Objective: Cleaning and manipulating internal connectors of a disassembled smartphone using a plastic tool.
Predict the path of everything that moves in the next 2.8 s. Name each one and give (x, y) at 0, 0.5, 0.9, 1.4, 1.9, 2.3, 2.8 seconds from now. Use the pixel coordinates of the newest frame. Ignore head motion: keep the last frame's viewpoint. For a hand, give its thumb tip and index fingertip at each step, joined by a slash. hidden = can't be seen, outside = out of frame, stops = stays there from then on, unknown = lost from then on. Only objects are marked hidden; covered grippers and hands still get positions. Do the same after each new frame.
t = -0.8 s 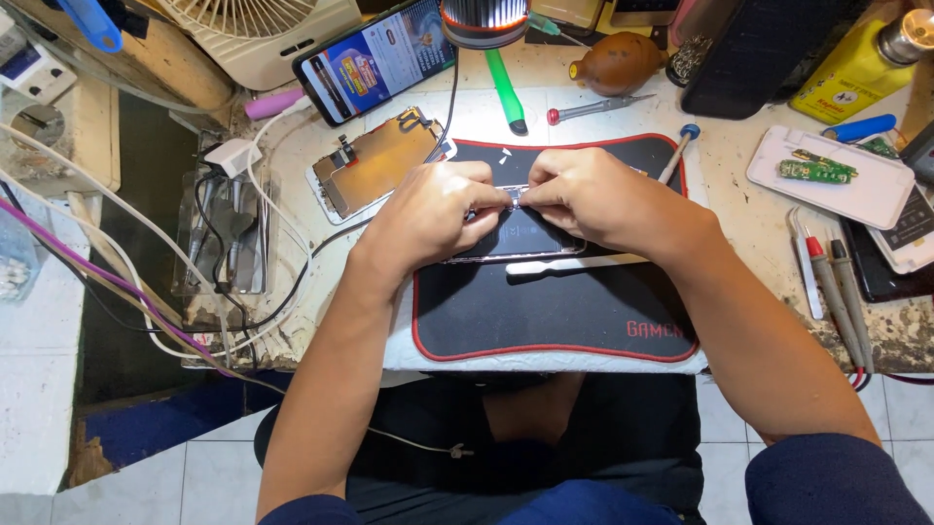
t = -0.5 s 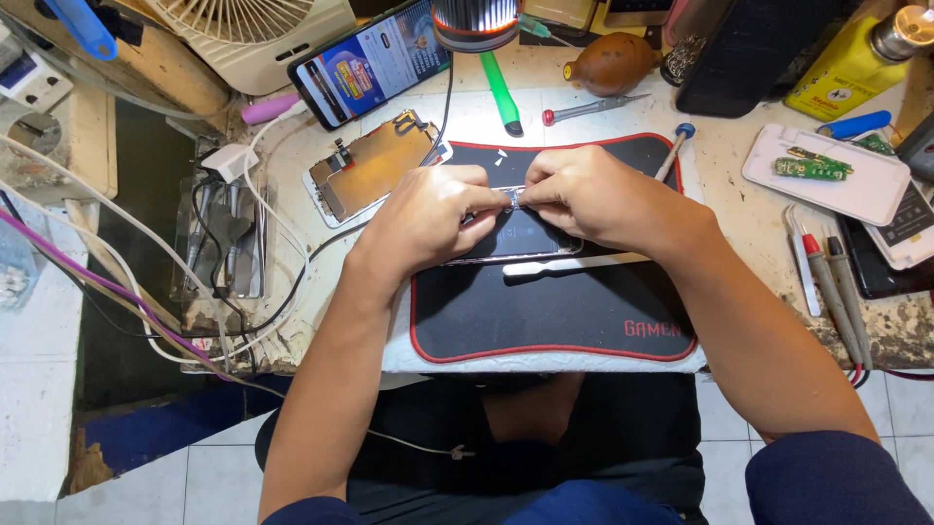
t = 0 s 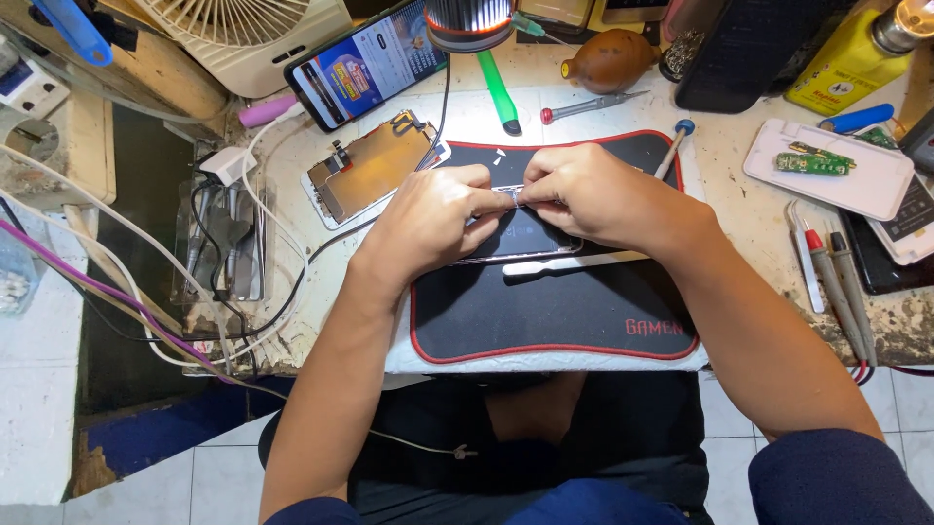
tiny silver metal connector bracket: (517, 197) (514, 197) (502, 189) (463, 145) (467, 162) (470, 174) (459, 169)
left hand: (497, 214)/(503, 212) (496, 206)/(509, 203) (494, 184)/(509, 182) (452, 140)/(466, 146) (464, 164)/(470, 158) (463, 167)/(466, 163) (384, 119)/(396, 123)
right hand: (534, 207)/(518, 205) (534, 205)/(519, 203) (532, 204)/(518, 204) (536, 196)/(524, 196) (545, 177)/(535, 179) (547, 175)/(540, 178) (520, 233)/(511, 178)

